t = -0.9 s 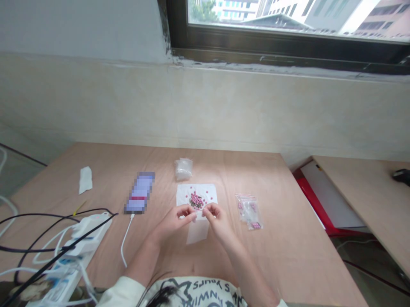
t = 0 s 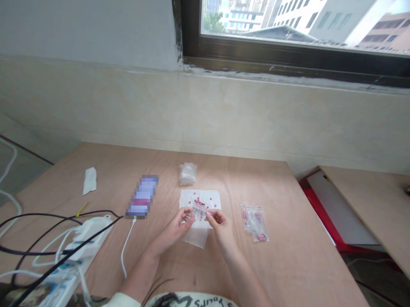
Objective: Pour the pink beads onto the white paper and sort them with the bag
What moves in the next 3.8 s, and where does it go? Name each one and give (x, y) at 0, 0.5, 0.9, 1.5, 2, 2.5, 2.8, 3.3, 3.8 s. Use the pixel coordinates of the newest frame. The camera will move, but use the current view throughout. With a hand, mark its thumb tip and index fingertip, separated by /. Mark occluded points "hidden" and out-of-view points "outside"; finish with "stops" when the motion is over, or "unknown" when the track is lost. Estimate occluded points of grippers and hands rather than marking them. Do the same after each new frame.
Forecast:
small clear zip bag: (197, 229) (189, 169) stops
small clear zip bag: (257, 224) (257, 224) (251, 216) (208, 225) (202, 220) (200, 229) (198, 234) (203, 225) (197, 237)
left hand: (194, 219)/(195, 216) (184, 168)/(181, 161) (188, 174)/(192, 173) (203, 229)/(207, 228) (200, 227)/(195, 231) (200, 233)/(195, 238) (200, 231)/(195, 238) (200, 232)/(198, 239) (188, 226)/(189, 232)
right hand: (205, 213)/(205, 216) (249, 215)/(254, 212) (259, 222)/(258, 220) (217, 220)/(210, 221) (203, 221)/(204, 224) (198, 228)/(199, 239) (198, 230)/(198, 239) (200, 225)/(197, 225) (197, 228)/(195, 226)

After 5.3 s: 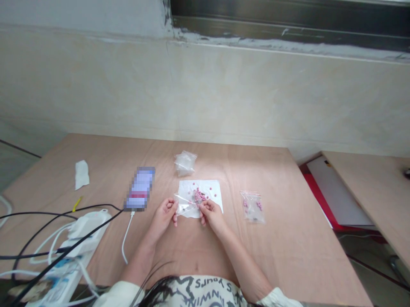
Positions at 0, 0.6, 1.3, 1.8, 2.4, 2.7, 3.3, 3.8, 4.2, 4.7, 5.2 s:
small clear zip bag: (188, 206) (191, 202) (191, 200) (191, 199) (202, 215) (203, 217) (204, 222) (205, 221) (189, 182) (180, 162) (182, 163)
small clear zip bag: (254, 208) (254, 208) (254, 208) (254, 208) (254, 208) (254, 208) (254, 208) (254, 208) (254, 208) (251, 205) (203, 218)
left hand: (179, 202)/(177, 205) (183, 199)/(180, 198) (183, 195)/(181, 195) (182, 197)/(179, 197) (191, 207)/(192, 205) (196, 212)/(197, 213) (199, 220)/(198, 223) (202, 219)/(204, 218) (183, 186)/(184, 181) (171, 163)/(166, 155) (202, 214)/(200, 223)
right hand: (199, 204)/(201, 208) (201, 203)/(202, 208) (202, 203)/(203, 208) (203, 204)/(204, 208) (214, 207)/(211, 203) (213, 210)/(213, 213) (210, 213)/(212, 217) (210, 213)/(215, 218) (233, 201)/(236, 194) (258, 205)/(255, 201) (215, 225)/(201, 213)

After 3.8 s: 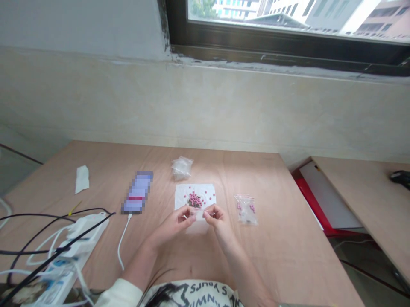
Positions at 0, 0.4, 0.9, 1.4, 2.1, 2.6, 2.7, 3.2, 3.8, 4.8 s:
small clear zip bag: (199, 222) (185, 185) (177, 166) stops
small clear zip bag: (247, 210) (247, 210) (244, 207) (196, 217) (192, 216) (191, 227) (192, 222) (192, 220) (181, 210) (186, 206)
left hand: (196, 218)/(198, 219) (179, 188)/(180, 184) (168, 167)/(164, 160) (195, 212)/(193, 222) (196, 225)/(187, 228) (189, 222)/(182, 228) (193, 226)/(187, 233) (182, 214)/(185, 220) (174, 208)/(174, 214) (179, 201)/(174, 210)
right hand: (204, 213)/(208, 218) (227, 203)/(229, 197) (250, 207)/(248, 204) (209, 225)/(195, 213) (193, 217)/(193, 225) (197, 223)/(199, 229) (193, 225)/(192, 226) (195, 214)/(193, 212) (192, 209)/(194, 214) (196, 206)/(197, 210)

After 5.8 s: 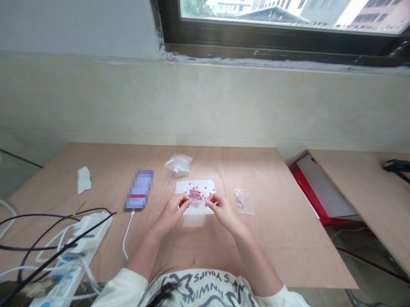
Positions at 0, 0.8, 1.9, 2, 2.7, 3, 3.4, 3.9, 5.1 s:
small clear zip bag: (195, 213) (195, 215) (180, 164) stops
small clear zip bag: (243, 201) (243, 201) (243, 201) (240, 196) (194, 215) (192, 210) (192, 218) (189, 217) (181, 203)
left hand: (191, 201)/(190, 206) (195, 202)/(194, 208) (169, 159)/(167, 153) (168, 162)/(165, 155) (194, 213)/(191, 218) (196, 215)/(190, 219) (192, 215)/(187, 221) (182, 208)/(186, 211) (173, 202)/(170, 208)
right hand: (205, 201)/(208, 206) (199, 204)/(199, 206) (240, 201)/(243, 197) (242, 202)/(242, 199) (204, 219)/(197, 213) (192, 209)/(197, 216) (197, 217)/(200, 220) (189, 208)/(192, 213) (193, 203)/(194, 206)

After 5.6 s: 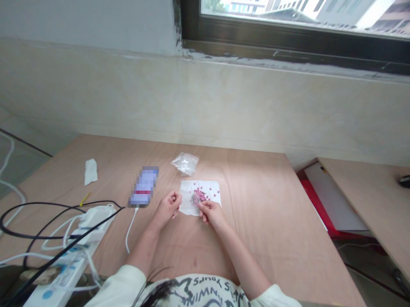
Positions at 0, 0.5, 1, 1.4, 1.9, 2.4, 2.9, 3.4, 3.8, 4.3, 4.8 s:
small clear zip bag: (190, 201) (192, 201) (194, 200) (194, 202) (200, 215) (204, 221) (202, 219) (207, 231) (207, 218) (198, 202) (186, 162)
left hand: (184, 196)/(179, 202) (186, 196)/(180, 200) (189, 194)/(182, 198) (188, 198)/(182, 203) (198, 199)/(199, 200) (199, 210)/(199, 213) (204, 206)/(201, 212) (207, 214)/(206, 220) (202, 204)/(200, 209) (193, 207)/(196, 202) (177, 157)/(173, 152)
right hand: (198, 202)/(198, 208) (201, 202)/(200, 206) (201, 201)/(201, 207) (204, 201)/(203, 206) (213, 207)/(208, 209) (214, 210)/(216, 215) (209, 206)/(209, 208) (210, 211)/(212, 215) (213, 204)/(215, 207) (214, 207)/(215, 203) (222, 198)/(224, 195)

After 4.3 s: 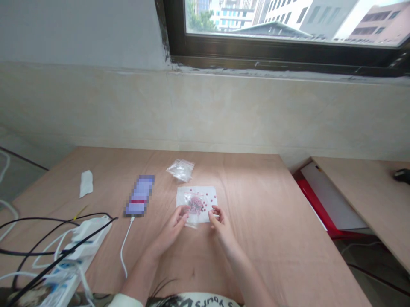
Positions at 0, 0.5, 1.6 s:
small clear zip bag: (194, 209) (182, 169) (180, 170)
left hand: (188, 214)/(191, 208) (172, 164)/(168, 159) (173, 227)/(174, 232)
right hand: (210, 212)/(212, 209) (219, 203)/(221, 201) (229, 217)/(227, 222)

